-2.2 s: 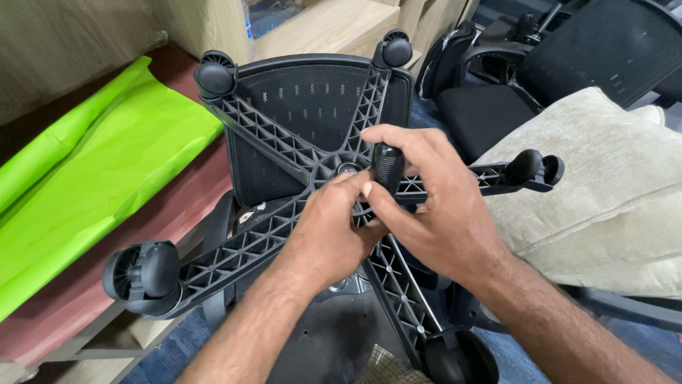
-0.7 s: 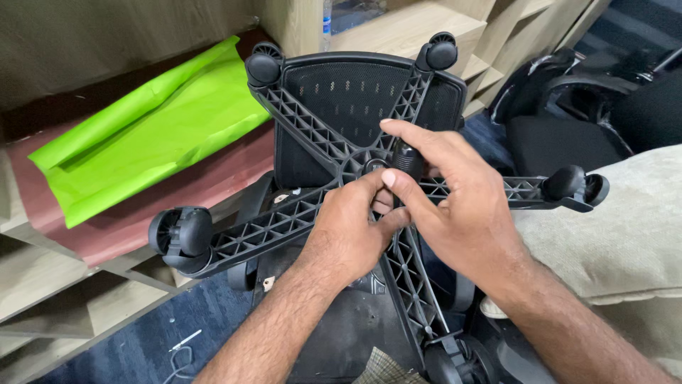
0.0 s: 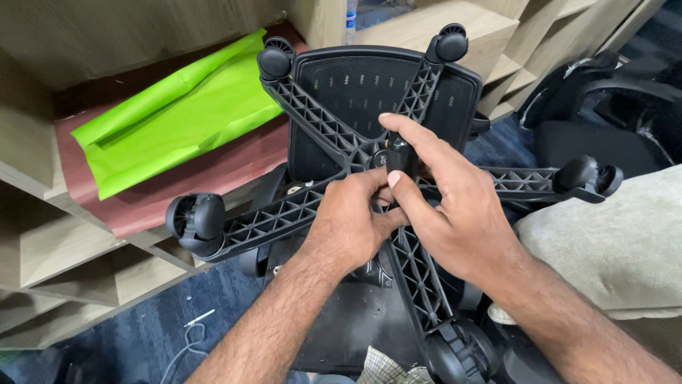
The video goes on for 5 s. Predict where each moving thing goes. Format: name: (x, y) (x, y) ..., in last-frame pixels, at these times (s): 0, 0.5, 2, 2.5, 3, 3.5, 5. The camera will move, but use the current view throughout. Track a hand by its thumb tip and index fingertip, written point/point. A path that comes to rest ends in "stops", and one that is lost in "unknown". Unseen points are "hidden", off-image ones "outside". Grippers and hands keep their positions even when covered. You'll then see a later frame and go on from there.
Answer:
black-handled screwdriver: (399, 169) (424, 162) (453, 140) (448, 162) (457, 164) (461, 166) (453, 162)
left hand: (411, 214)/(398, 192) (419, 219)/(413, 193) (455, 190)/(430, 175) (447, 207)/(448, 177) (457, 213)/(458, 183) (461, 214)/(462, 173) (457, 211)/(461, 170)
right hand: (398, 177)/(392, 116) (409, 168)/(421, 111) (440, 153)/(464, 72) (432, 166)/(445, 112) (432, 159)/(454, 114) (443, 162)/(454, 126) (438, 163)/(452, 113)

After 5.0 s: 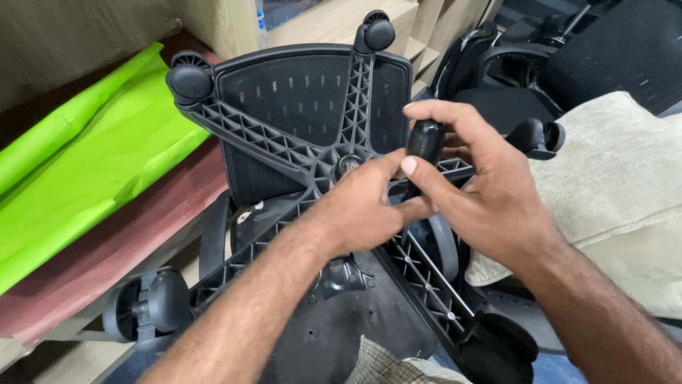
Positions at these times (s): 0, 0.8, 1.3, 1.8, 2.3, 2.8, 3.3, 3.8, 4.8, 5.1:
black-handled screwdriver: (420, 160) (418, 161) (422, 159) (428, 128) (396, 147) stops
left hand: (435, 207)/(426, 164) (423, 207)/(407, 185) (419, 200)/(424, 187) (429, 176)/(419, 159) (404, 191)/(386, 184) (404, 202)/(385, 181) (406, 200)/(384, 178) (404, 202)/(387, 181) (403, 195)/(391, 164) (405, 196)/(401, 172)
right hand: (409, 166)/(410, 113) (415, 168)/(407, 112) (400, 165)/(407, 108) (412, 136)/(432, 63) (382, 160)/(384, 101) (377, 154)/(375, 110) (383, 154)/(379, 106) (372, 158)/(368, 106) (372, 164)/(372, 98) (389, 160)/(376, 95)

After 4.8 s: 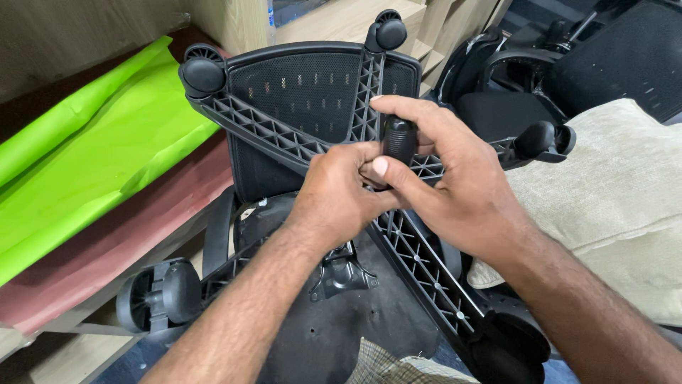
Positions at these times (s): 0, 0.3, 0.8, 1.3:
black-handled screwdriver: (397, 154) (401, 152) (401, 153) (428, 134)
left hand: (407, 200)/(395, 168) (409, 201)/(406, 177) (407, 205)/(400, 191) (435, 182)/(424, 172)
right hand: (377, 169)/(379, 103) (395, 164)/(383, 100) (390, 169)/(392, 96) (418, 142)/(427, 65)

